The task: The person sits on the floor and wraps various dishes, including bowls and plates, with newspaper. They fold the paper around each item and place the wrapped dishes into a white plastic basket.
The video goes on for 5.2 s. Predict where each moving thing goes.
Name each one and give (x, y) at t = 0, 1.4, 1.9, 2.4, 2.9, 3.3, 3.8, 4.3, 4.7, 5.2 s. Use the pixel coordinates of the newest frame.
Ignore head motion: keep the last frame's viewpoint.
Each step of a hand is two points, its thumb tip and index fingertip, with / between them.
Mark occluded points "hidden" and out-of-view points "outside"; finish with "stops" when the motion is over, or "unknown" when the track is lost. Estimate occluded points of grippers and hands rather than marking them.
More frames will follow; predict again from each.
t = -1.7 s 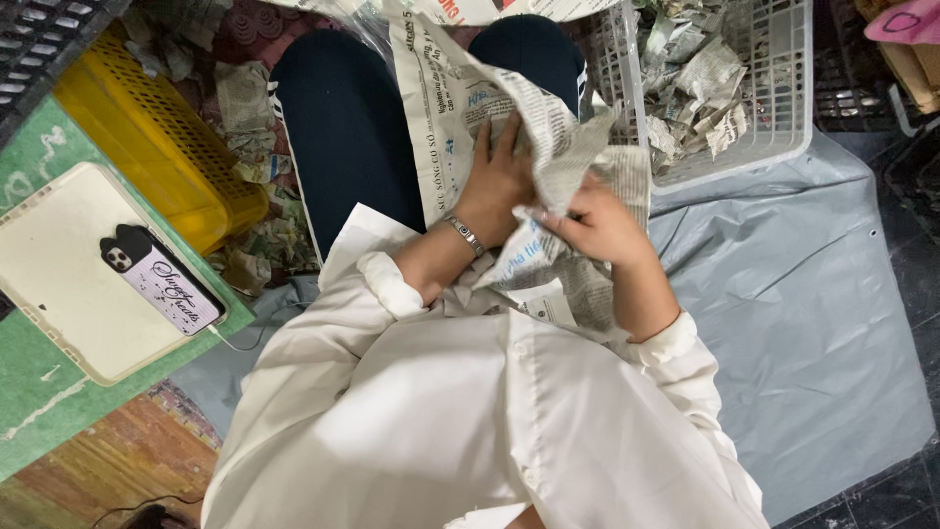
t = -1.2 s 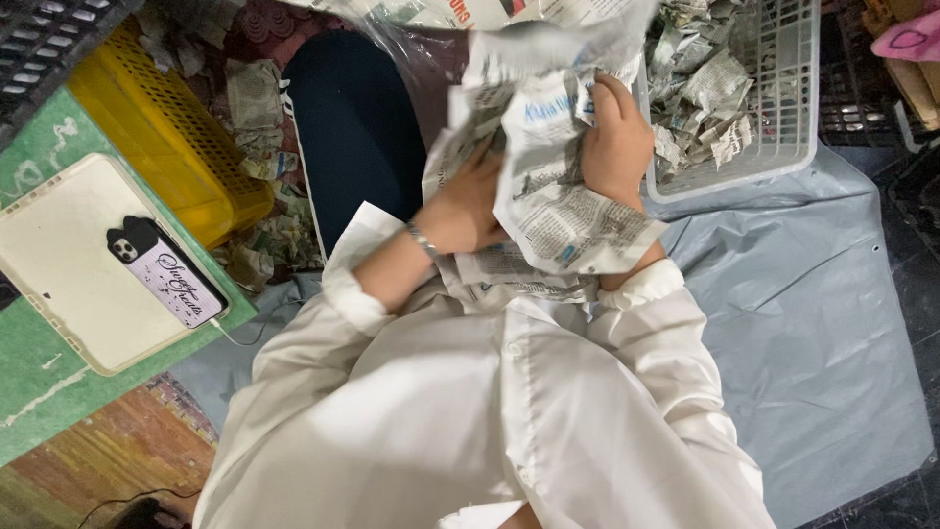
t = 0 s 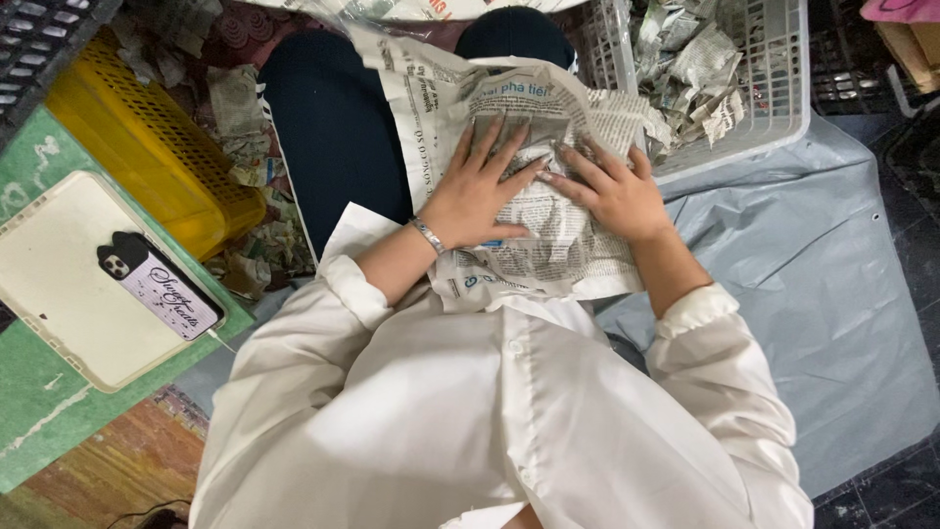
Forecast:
newspaper sheets with blue headlines: (517, 176) (524, 174) (518, 176) (547, 149) (538, 157) (530, 147) (548, 138) (503, 142) (507, 142) (494, 122)
left hand: (524, 237)/(541, 163) (479, 115)/(468, 89) (483, 125)/(506, 106) (462, 113)/(433, 59) (518, 162)/(534, 148) (544, 232)/(541, 131) (553, 179)/(561, 90) (548, 171)/(558, 97) (539, 161)/(552, 94) (470, 130)/(479, 68)
right hand: (580, 194)/(548, 177) (603, 81)/(600, 68) (624, 76)/(629, 38) (699, 104)/(696, 97) (659, 192)/(683, 180) (673, 204)/(683, 187) (695, 221)/(692, 205) (656, 318)/(593, 256) (544, 117)/(542, 60) (490, 113)/(490, 62)

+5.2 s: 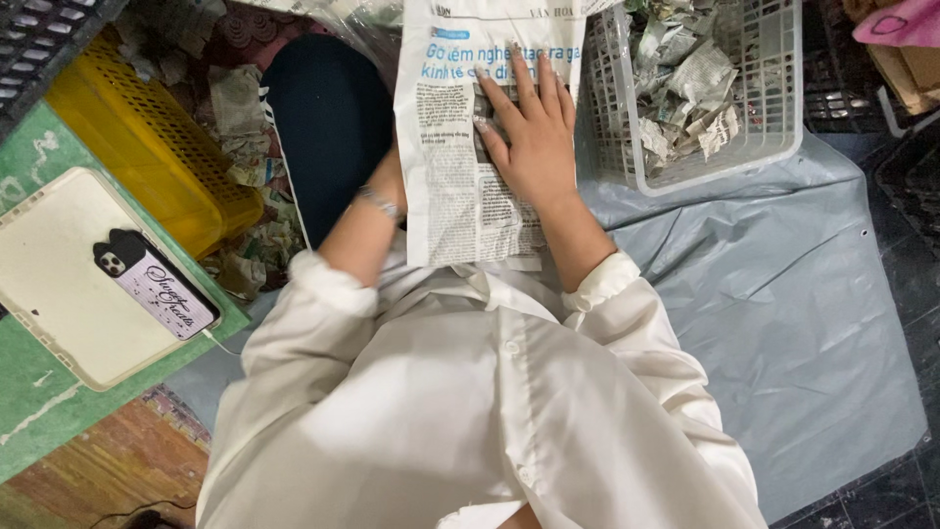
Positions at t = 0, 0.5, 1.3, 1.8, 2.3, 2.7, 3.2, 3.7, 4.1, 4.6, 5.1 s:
newspaper sheets with blue headlines: (488, 135) (497, 129) (521, 140) (520, 141) (512, 143) (501, 135) (512, 131) (525, 124) (539, 110) (539, 111) (475, 150)
left hand: (463, 142)/(472, 81) (477, 203)/(501, 152) (448, 162)/(493, 164) (453, 182)/(479, 179) (456, 189)/(448, 187) (449, 155)/(436, 162) (552, 188)/(542, 115) (551, 162)/(533, 100) (549, 180)/(548, 120) (539, 200)/(523, 128) (489, 228)/(492, 167)
right hand: (483, 126)/(484, 75) (532, 123)/(526, 92) (560, 220)/(543, 179) (562, 211)/(548, 182) (589, 190)/(586, 186) (564, 150)/(581, 160) (577, 155)/(591, 150) (571, 197)/(582, 175) (592, 156)/(591, 135) (578, 155)/(580, 140) (489, 248)/(476, 191)

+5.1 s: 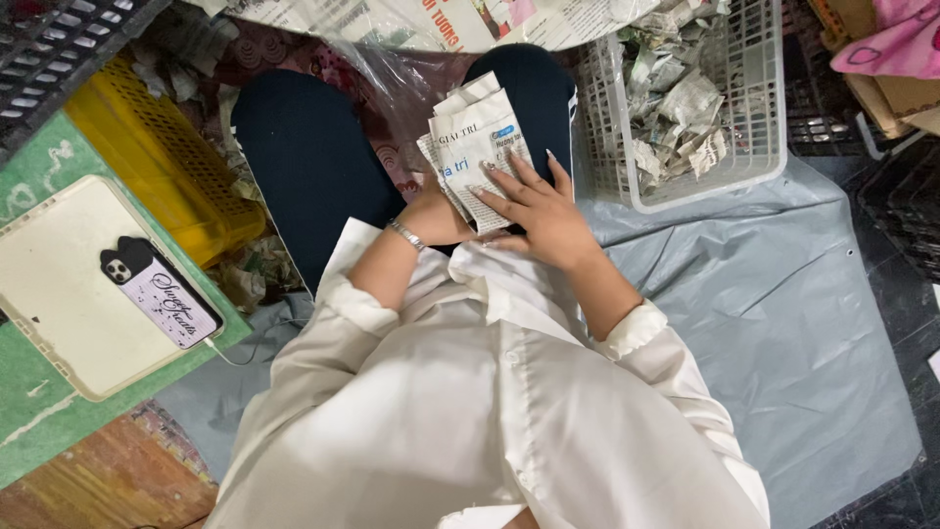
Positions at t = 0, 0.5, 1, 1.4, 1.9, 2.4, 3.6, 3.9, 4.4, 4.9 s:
newspaper sheets with blue headlines: (479, 154) (489, 142) (531, 167) (518, 209) (438, 31) outside outside outside outside outside
left hand: (489, 232)/(493, 173) (471, 184)/(454, 140) (500, 183)/(479, 129) (482, 189)/(503, 176) (427, 52)/(412, 8) outside outside outside outside outside
right hand: (493, 248)/(481, 192) (504, 225)/(488, 188) (547, 190)/(544, 168) (551, 206)/(542, 203) (505, 67)/outside outside outside outside outside outside

